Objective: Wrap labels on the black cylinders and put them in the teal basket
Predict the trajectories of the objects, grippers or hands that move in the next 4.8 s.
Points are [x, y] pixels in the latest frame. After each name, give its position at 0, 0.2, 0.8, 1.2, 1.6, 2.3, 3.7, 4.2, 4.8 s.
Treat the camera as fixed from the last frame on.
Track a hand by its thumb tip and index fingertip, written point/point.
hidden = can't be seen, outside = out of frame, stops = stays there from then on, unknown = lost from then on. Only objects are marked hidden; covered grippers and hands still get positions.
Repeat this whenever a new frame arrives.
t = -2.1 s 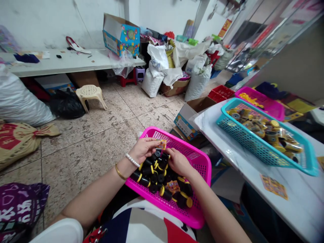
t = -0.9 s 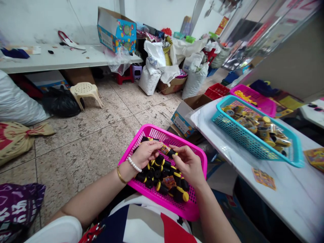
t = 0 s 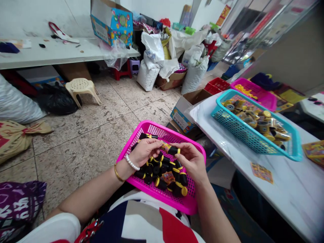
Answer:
black cylinder with yellow cap: [174, 151] [174, 149] [169, 151] [166, 153] [167, 152] [168, 158] hidden hidden hidden
orange printed label: [166, 146] [167, 147] [165, 147] [164, 151] [165, 151] [165, 156] hidden hidden hidden
orange printed label: hidden hidden hidden hidden hidden hidden hidden [170, 177] [169, 164]
left hand: [165, 143]/[164, 146] [166, 145]/[164, 147] [169, 152]/[168, 149] [170, 153]/[171, 148] [170, 154]/[171, 151] [170, 149]/[166, 156] [168, 150]/[167, 151] [168, 151]/[166, 154] [168, 167]/[166, 170]
right hand: [175, 154]/[177, 148] [175, 153]/[178, 146] [173, 159]/[172, 149] [174, 160]/[172, 152] [171, 154]/[170, 153] [172, 156]/[173, 153] [220, 147]/[220, 137] [175, 171]/[174, 173] [173, 161]/[171, 157]

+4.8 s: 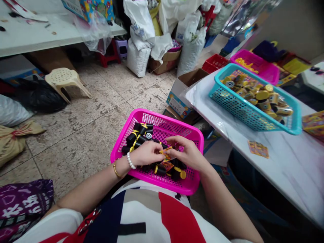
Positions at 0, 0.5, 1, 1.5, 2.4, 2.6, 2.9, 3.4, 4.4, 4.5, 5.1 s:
black cylinder with yellow cap: hidden hidden hidden hidden [169, 133] [169, 133] [170, 134] [166, 137] [164, 142] [163, 144] [164, 147]
orange printed label: [165, 153] [163, 144] [170, 142] [164, 137] [152, 130] [156, 132] [158, 134] [159, 135] [162, 142] [161, 143] [163, 145]
left hand: [164, 156]/[162, 158] [165, 147]/[160, 152] [166, 141]/[165, 149] [165, 139]/[162, 140] [152, 129]/[154, 128] [155, 131]/[157, 131] [157, 133]/[158, 132] [157, 133]/[158, 134] [167, 145]/[169, 140] [167, 145]/[168, 139] [163, 136]/[163, 145]
right hand: [169, 149]/[167, 145] [165, 145]/[167, 150] [176, 141]/[173, 147] [166, 141]/[167, 145] [171, 130]/[169, 125] unknown

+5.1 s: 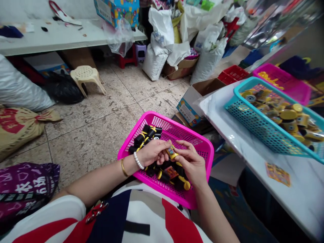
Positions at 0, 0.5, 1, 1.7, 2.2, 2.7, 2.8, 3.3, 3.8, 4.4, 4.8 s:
black cylinder with yellow cap: [172, 153] [173, 156] [172, 155] [174, 157] [171, 156] [171, 151] [170, 151] [187, 148] hidden hidden hidden
orange printed label: [171, 151] [172, 154] [171, 151] [172, 154] [171, 155] [170, 150] [169, 149] [186, 148] hidden hidden hidden
left hand: [173, 142]/[171, 151] [176, 146]/[171, 154] [175, 146]/[171, 154] [175, 146]/[171, 154] [176, 145]/[169, 157] [173, 146]/[169, 149] [172, 144]/[170, 147] [177, 150]/[175, 151] [182, 156]/[176, 158] [169, 142]/[167, 144] [173, 141]/[170, 142]

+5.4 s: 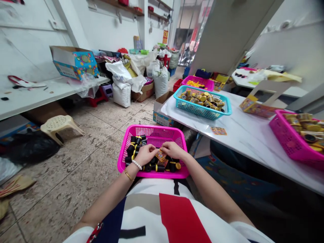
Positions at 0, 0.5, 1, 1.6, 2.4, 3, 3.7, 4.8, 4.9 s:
orange printed label: [160, 155] [156, 152] [156, 146] [159, 140] [145, 135] [139, 133] [142, 135] [146, 136] [145, 136]
left hand: [159, 148]/[157, 150] [155, 149]/[154, 152] [155, 144]/[153, 147] [152, 138]/[154, 140] [144, 132]/[143, 134] [138, 131]/[139, 131] [142, 132]/[143, 134] [145, 135]/[146, 136] [145, 134]/[147, 137]
right hand: [162, 148]/[162, 152] [158, 151]/[163, 155] [159, 151]/[158, 148] [163, 136]/[162, 144] [149, 132]/[147, 137] [150, 139]/[149, 136] [148, 135]/[147, 133] [152, 136]/[147, 132] [151, 136]/[149, 132]

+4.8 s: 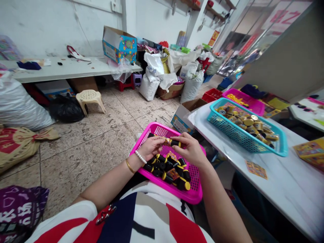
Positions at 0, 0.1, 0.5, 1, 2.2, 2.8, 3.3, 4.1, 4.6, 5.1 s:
black cylinder with yellow cap: [176, 143] [175, 143] [177, 143] [183, 147] [171, 151] [171, 150] [175, 147] [173, 156] [171, 155] [255, 116]
orange printed label: [168, 142] [167, 141] [168, 142] [174, 145] [168, 148] [170, 149] [174, 146] [170, 155] [170, 155] [255, 114]
left hand: [167, 140]/[167, 141] [168, 140]/[168, 142] [168, 139]/[167, 141] [168, 142]/[169, 143] [176, 154]/[173, 149] [176, 152]/[175, 145] [171, 144]/[169, 136] [173, 148]/[170, 153] stops
right hand: [174, 145]/[171, 138] [173, 145]/[171, 139] [175, 146]/[178, 141] [177, 148]/[177, 142] [175, 155]/[175, 147] [175, 153]/[176, 148] [178, 151]/[179, 148] [175, 158]/[174, 151] [170, 159]/[172, 146] [241, 124]/[244, 118]

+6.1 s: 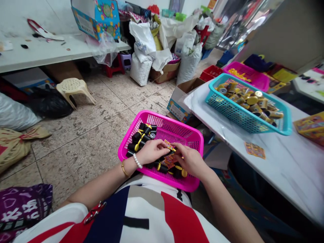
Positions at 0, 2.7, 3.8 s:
orange printed label: [170, 146] [157, 129] [150, 121]
left hand: [170, 151]/[169, 149] [159, 132]/[159, 129] [148, 122]/[150, 122]
right hand: [177, 155]/[171, 145] [159, 135]/[163, 131] [160, 135]/[161, 131]

